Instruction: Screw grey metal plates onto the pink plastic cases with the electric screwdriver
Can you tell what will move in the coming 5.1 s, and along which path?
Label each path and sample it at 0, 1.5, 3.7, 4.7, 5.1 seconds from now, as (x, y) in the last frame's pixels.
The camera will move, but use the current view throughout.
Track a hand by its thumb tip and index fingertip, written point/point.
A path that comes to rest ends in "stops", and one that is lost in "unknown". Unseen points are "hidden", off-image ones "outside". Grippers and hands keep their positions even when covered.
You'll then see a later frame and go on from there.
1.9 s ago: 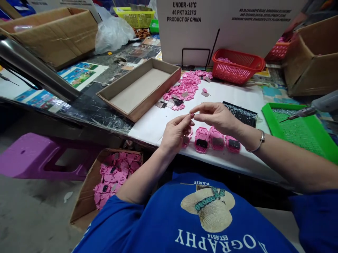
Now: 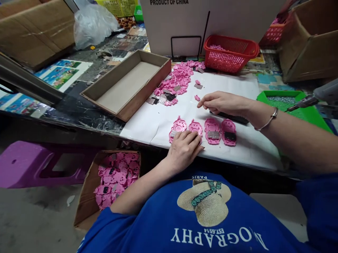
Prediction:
left hand: (204, 146)/(202, 138) (207, 144)/(210, 138) (199, 146)/(199, 139) (231, 150)/(230, 138) (228, 150)/(232, 144)
right hand: (197, 106)/(198, 110) (200, 121)/(204, 120) (190, 123)/(194, 118) unknown

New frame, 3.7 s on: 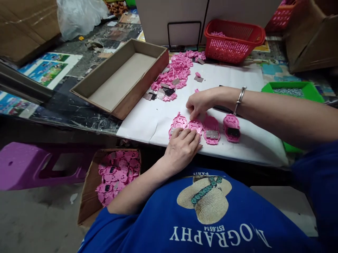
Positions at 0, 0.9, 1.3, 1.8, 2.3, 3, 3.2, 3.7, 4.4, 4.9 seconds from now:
pink plastic case with black plate: (232, 129) (232, 129) (234, 134) (234, 137) (230, 139) (234, 136) (237, 138) stops
small pink plastic clip: (197, 91) (197, 91) (197, 91) (197, 91) (197, 91) (197, 91) (197, 91) (194, 85) (202, 70) (243, 93)
left hand: (201, 144)/(201, 136) (235, 148)/(233, 134) (231, 147)/(235, 140) (230, 153)/(234, 145) (229, 152)/(233, 145) (232, 151)/(236, 145) (229, 143)/(232, 138) (173, 96)/(173, 96) (177, 79)/(178, 78) (180, 87)/(179, 85)

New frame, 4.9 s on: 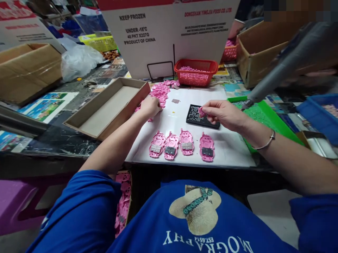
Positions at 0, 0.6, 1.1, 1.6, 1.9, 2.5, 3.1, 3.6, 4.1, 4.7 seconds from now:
small pink plastic clip: (201, 111) (220, 131) (215, 137) (219, 144) (217, 139) (206, 138) (206, 138) hidden hidden hidden
small pink plastic clip: hidden hidden hidden hidden hidden hidden hidden (194, 145) (190, 142) (187, 144)
left hand: (161, 109)/(159, 108) (215, 136)/(210, 134) (220, 139)/(209, 142) (215, 143)/(206, 147) (204, 152)/(206, 152) (201, 156)/(205, 155) (201, 157)/(205, 159) (203, 149)/(197, 129) (188, 142)/(190, 137) (189, 143)/(187, 149)
right hand: (200, 110)/(202, 113) (220, 130)/(216, 128) (215, 137)/(213, 133) (219, 146)/(214, 143) (218, 141)/(215, 139) (206, 138)/(205, 138) (207, 138)/(208, 141) (199, 148)/(192, 143) (196, 146)/(191, 143) (197, 144)/(191, 137)

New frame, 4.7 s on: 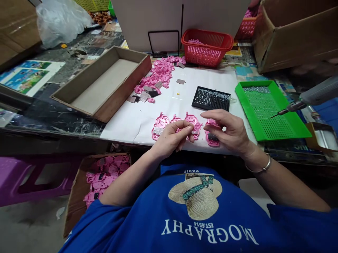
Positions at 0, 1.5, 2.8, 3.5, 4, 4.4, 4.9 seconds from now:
small pink plastic clip: (194, 127) (189, 117) hidden hidden hidden hidden hidden
small pink plastic clip: hidden hidden (186, 120) (177, 122) (173, 122) (173, 122) (179, 120)
left hand: (196, 126)/(193, 132) (190, 139)/(195, 132) (183, 122)/(186, 125) (178, 122)/(177, 127) (175, 121)/(178, 128) (173, 121)/(170, 134) (170, 135)/(176, 129)
right hand: (204, 127)/(199, 119) (190, 117)/(190, 118) (186, 124)/(183, 107) (180, 129)/(172, 115) (183, 128)/(175, 126) (178, 129)/(176, 124) (181, 118)/(180, 118)

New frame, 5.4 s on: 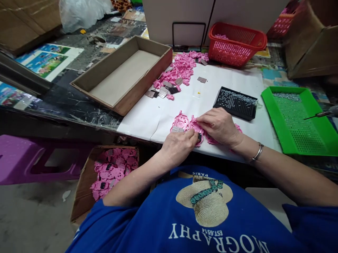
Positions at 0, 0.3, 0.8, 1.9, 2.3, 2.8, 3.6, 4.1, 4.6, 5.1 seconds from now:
grey electric screwdriver: (333, 111) (333, 111) (333, 111) (333, 111) (333, 111) (333, 111) (333, 111) (333, 111) outside outside
left hand: (192, 138)/(194, 136) (192, 138)/(195, 135) (192, 138)/(196, 134) (181, 115)/(185, 125) (183, 120)/(181, 134) (184, 141)/(182, 129) (187, 141)/(182, 130) (186, 140)/(183, 131) (223, 155)/(227, 141) (240, 152)/(241, 142)
right hand: (197, 122)/(197, 123) (196, 123)/(196, 124) (197, 121)/(199, 126) (184, 124)/(188, 121) (184, 125)/(178, 123) (187, 117)/(185, 117) (180, 116)/(183, 120) (181, 119)/(182, 121) unknown

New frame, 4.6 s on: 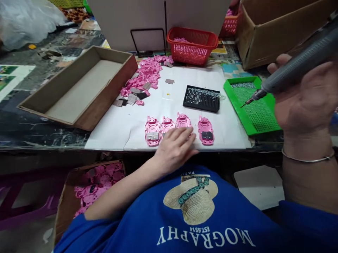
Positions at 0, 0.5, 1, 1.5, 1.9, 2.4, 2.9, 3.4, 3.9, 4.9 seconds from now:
grey electric screwdriver: (255, 57) (261, 31) (235, 37) (235, 35) (255, 58) (253, 74) (250, 71) (240, 33) (235, 35) (261, 68)
left hand: (196, 149)/(196, 135) (211, 142)/(212, 133) stops

